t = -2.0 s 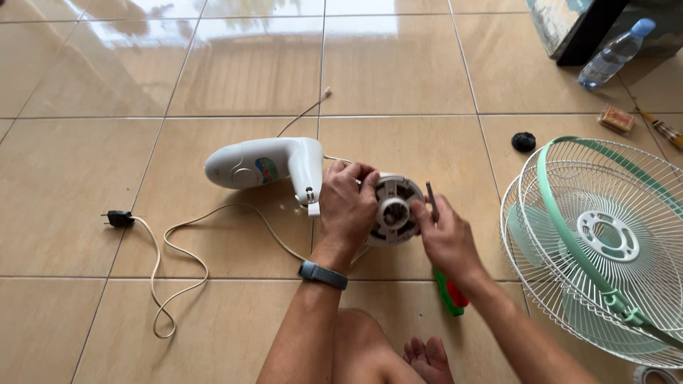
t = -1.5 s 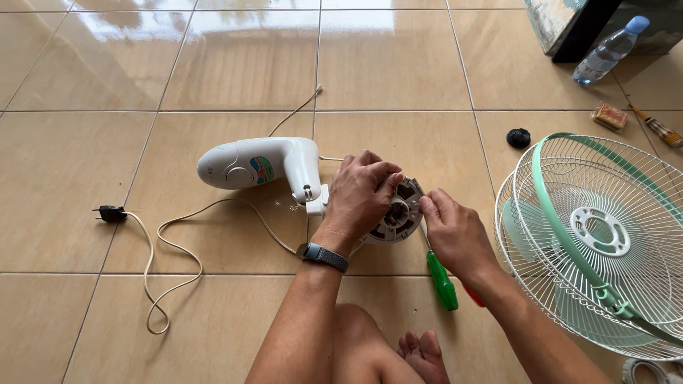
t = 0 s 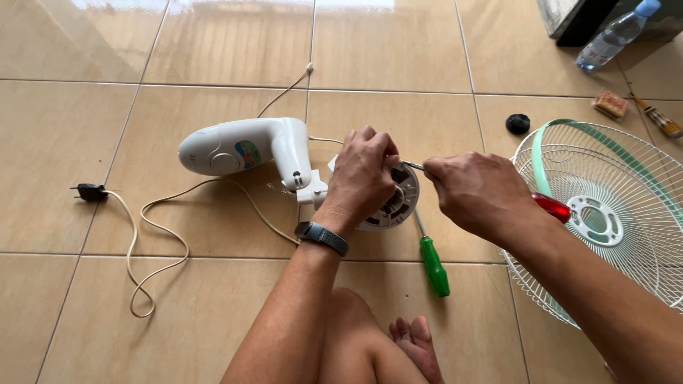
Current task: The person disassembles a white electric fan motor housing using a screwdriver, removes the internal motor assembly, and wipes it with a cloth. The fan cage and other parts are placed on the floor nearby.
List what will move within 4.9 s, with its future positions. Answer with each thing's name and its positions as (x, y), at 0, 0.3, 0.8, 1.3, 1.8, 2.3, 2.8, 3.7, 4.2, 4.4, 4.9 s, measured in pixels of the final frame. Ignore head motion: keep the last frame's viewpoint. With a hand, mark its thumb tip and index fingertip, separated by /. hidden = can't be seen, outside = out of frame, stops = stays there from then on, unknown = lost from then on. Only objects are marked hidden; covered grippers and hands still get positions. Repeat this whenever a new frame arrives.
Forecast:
red-handled screwdriver: (489, 191) (492, 174) (466, 192) (448, 184) (463, 189) (457, 220) (451, 226) (472, 214) (482, 192) (483, 186) (483, 176)
left hand: (392, 155)/(391, 158) (391, 155)/(389, 158) (396, 161)/(395, 155) (400, 170)/(396, 164) (396, 153)/(401, 154) (393, 149)/(394, 152) (394, 149)/(394, 152) (396, 156)/(397, 157) (396, 159)/(398, 159) stops
right hand: (433, 173)/(436, 181) (440, 168)/(435, 175) (416, 167)/(421, 177) (398, 182)/(413, 177) (421, 163)/(431, 179) (419, 177)/(423, 186) (414, 176)/(420, 191) (433, 178)/(432, 180) (424, 169)/(418, 168) stops

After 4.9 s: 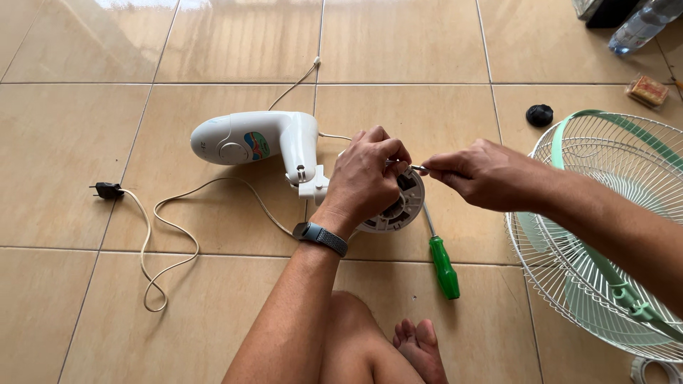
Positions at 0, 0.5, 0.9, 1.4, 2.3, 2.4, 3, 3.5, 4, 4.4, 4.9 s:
white fan motor housing with stand: (392, 195) (390, 193) (391, 195) (385, 193) (384, 186) (385, 188) (372, 162) (368, 159) (363, 158) stops
red-handled screwdriver: (493, 181) (503, 165) (504, 163) (490, 198) (448, 188) (452, 190) (443, 210) (464, 227) (473, 161) (479, 143) (471, 135)
left hand: (403, 166)/(404, 166) (402, 161)/(402, 162) (402, 168)/(399, 171) (400, 171)/(399, 171) (389, 173)/(392, 171) (393, 170)/(394, 168) (393, 168)/(392, 164) (387, 180)/(383, 165) (384, 182)/(380, 169) stops
right hand: (426, 176)/(421, 174) (444, 171)/(433, 173) (450, 175)/(446, 184) (430, 184)/(427, 186) (403, 190)/(413, 181) (403, 187)/(413, 180) (403, 177)/(412, 180) (430, 193)/(430, 203) (426, 173)/(423, 183) (425, 166)/(426, 176) (427, 161)/(435, 174)

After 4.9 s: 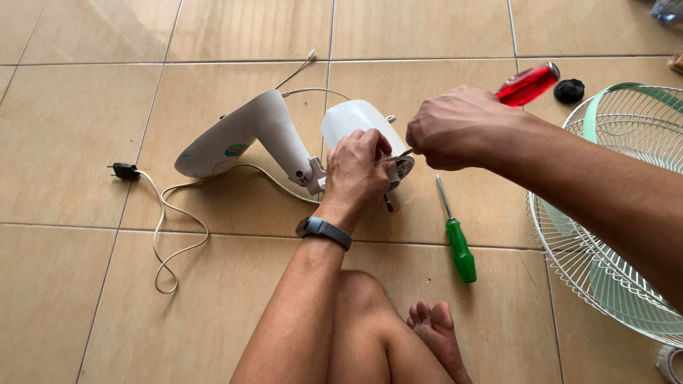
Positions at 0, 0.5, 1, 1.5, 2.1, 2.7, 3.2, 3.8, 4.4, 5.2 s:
white fan motor housing with stand: (365, 140) (363, 143) (364, 137) (360, 138) (362, 138) (362, 138) (369, 140) (369, 132) (375, 142) (380, 141)
red-handled screwdriver: (480, 113) (476, 158) (474, 182) (458, 107) (448, 206) (428, 212) (433, 232) (435, 195) (448, 193) (455, 178)
left hand: (390, 165)/(382, 152) (391, 162)/(384, 153) (396, 162)/(384, 149) (388, 168)/(379, 154) (387, 172)/(380, 121) (387, 161)/(385, 150) (383, 168)/(385, 133) (376, 124)/(354, 109) (382, 103)/(371, 107) (389, 103)/(374, 109)
right hand: (434, 141)/(442, 155) (426, 161)/(429, 171) (417, 161)/(422, 164) (423, 136)/(418, 150) (406, 168)/(406, 174) (398, 165)/(392, 174) (414, 184)/(408, 196) (422, 136)/(404, 144) (424, 132)/(414, 139) (423, 129)/(425, 126)

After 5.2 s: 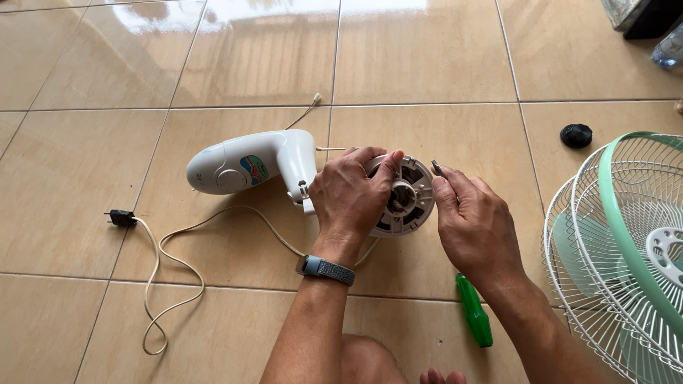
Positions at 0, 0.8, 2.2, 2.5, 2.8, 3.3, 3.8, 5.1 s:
white fan motor housing with stand: (392, 194) (392, 197) (393, 200) (395, 200) (396, 200) (398, 201) (398, 201) (389, 213)
red-handled screwdriver: (480, 237) (470, 222) (472, 219) (474, 220) (474, 228) (521, 258) (497, 245) (499, 288)
left hand: (401, 153)/(384, 158) (396, 162)/(383, 164) (369, 160)/(372, 164) (401, 176)/(383, 161) (400, 177)/(384, 164) (401, 176)/(385, 165) (401, 177)/(385, 166) (420, 246)/(393, 175)
right hand: (441, 182)/(441, 176) (422, 180)/(426, 178) (422, 176)/(431, 185) (425, 177)/(433, 184) (437, 178)/(441, 194) (512, 209)/(498, 233) (487, 209)/(476, 224) (455, 265)/(447, 237)

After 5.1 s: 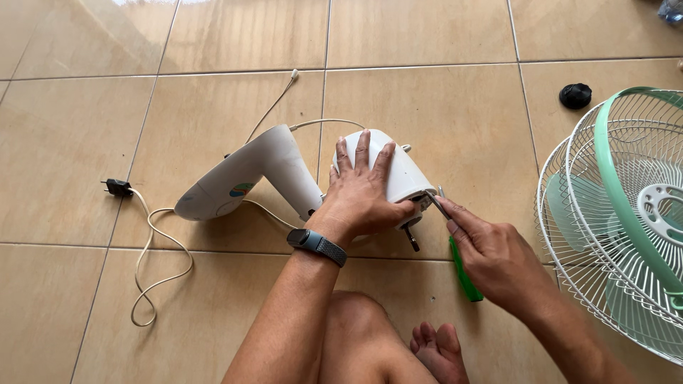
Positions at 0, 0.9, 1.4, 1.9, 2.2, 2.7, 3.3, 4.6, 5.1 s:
red-handled screwdriver: (489, 247) (517, 218) (523, 197) (530, 183) (525, 192) (517, 176) (513, 169) (524, 189) (513, 197)
left hand: (414, 211)/(388, 142) (417, 214)/(384, 144) (414, 208)/(387, 145) (410, 213)/(390, 145) (407, 219)/(397, 150) (407, 221)/(400, 153) (406, 224)/(397, 156) (407, 216)/(392, 150) (406, 218)/(389, 151)
right hand: (447, 227)/(440, 201) (456, 207)/(440, 196) (458, 200)/(439, 195) (463, 199)/(433, 199) (466, 207)/(428, 207) (454, 206)/(430, 208) (447, 206)/(430, 208) (456, 209)/(435, 204) (446, 210)/(419, 201)

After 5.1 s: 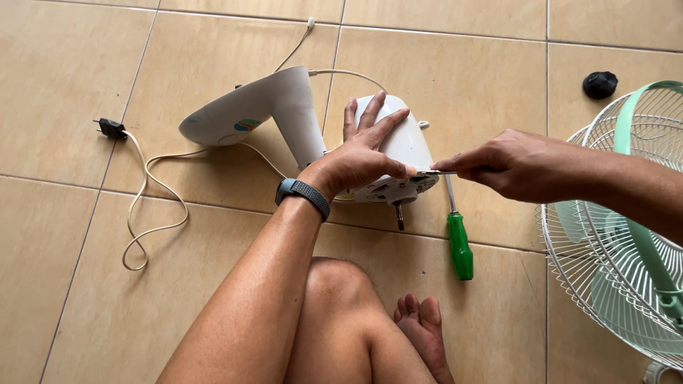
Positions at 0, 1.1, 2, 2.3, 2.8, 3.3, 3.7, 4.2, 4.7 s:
white fan motor housing with stand: (390, 149) (387, 150) (396, 140) (396, 137) (398, 136) (398, 130) (402, 131) (402, 126) (395, 128)
red-handled screwdriver: (525, 171) (514, 206) (550, 154) (547, 139) (540, 157) (478, 222) (536, 176) (523, 161) (548, 147)
left hand: (412, 183)/(404, 113) (418, 175)/(403, 116) (417, 161)/(415, 147) (418, 163)/(416, 148) (422, 166)/(420, 151) (429, 155)/(423, 140) (429, 154)/(426, 139) (429, 153)/(424, 139) (420, 157)/(417, 139)
right hand: (455, 178)/(428, 167) (461, 185)/(461, 190) (475, 156)/(455, 158) (478, 152)/(452, 153) (477, 164)/(453, 168) (449, 177)/(452, 152) (486, 166)/(469, 168) (469, 192)/(461, 194) (490, 147)/(469, 155)

